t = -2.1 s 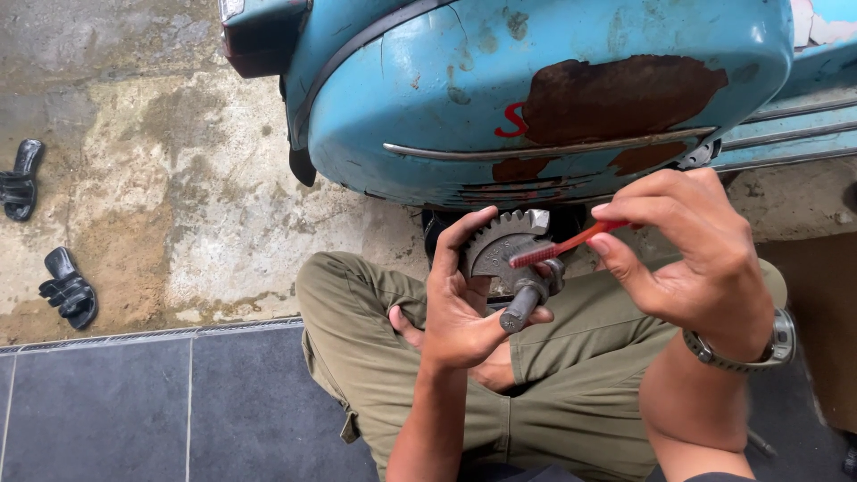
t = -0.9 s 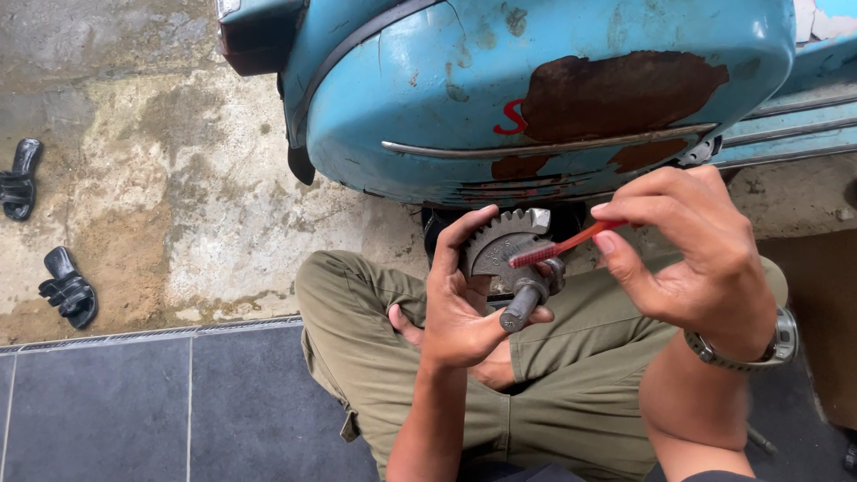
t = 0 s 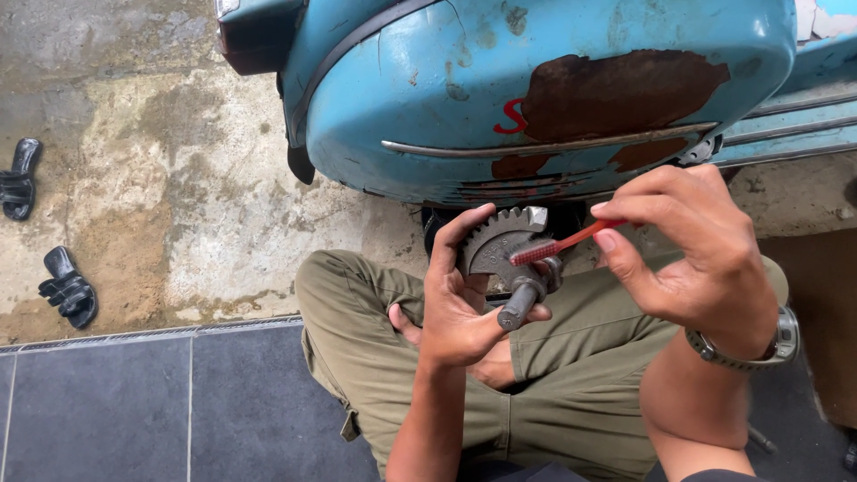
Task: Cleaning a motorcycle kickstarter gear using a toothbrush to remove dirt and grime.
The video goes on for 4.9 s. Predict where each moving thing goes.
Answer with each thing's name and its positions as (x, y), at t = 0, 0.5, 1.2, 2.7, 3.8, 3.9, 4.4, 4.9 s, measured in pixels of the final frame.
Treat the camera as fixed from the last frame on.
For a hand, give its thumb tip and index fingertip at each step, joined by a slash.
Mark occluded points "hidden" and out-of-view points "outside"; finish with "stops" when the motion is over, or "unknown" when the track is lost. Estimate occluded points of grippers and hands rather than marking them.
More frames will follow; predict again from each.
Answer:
right hand: (603, 240)/(600, 217) (601, 242)/(601, 221) (601, 248)/(599, 225) (610, 236)/(612, 213) (604, 235)/(608, 211) (612, 232)/(617, 208) (595, 243)/(595, 218) (611, 230)/(613, 206)

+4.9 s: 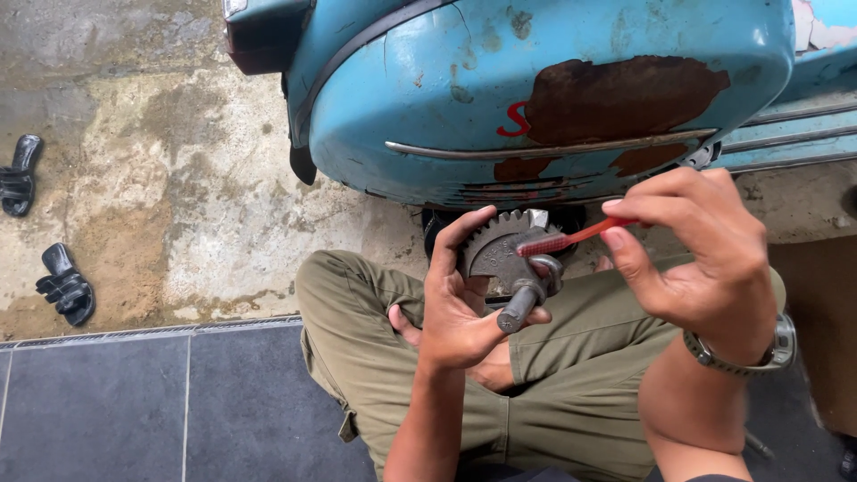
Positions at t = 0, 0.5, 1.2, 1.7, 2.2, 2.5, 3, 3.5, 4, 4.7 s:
right hand: (611, 234)/(614, 211) (599, 242)/(600, 217) (607, 236)/(610, 213) (600, 246)/(601, 221) stops

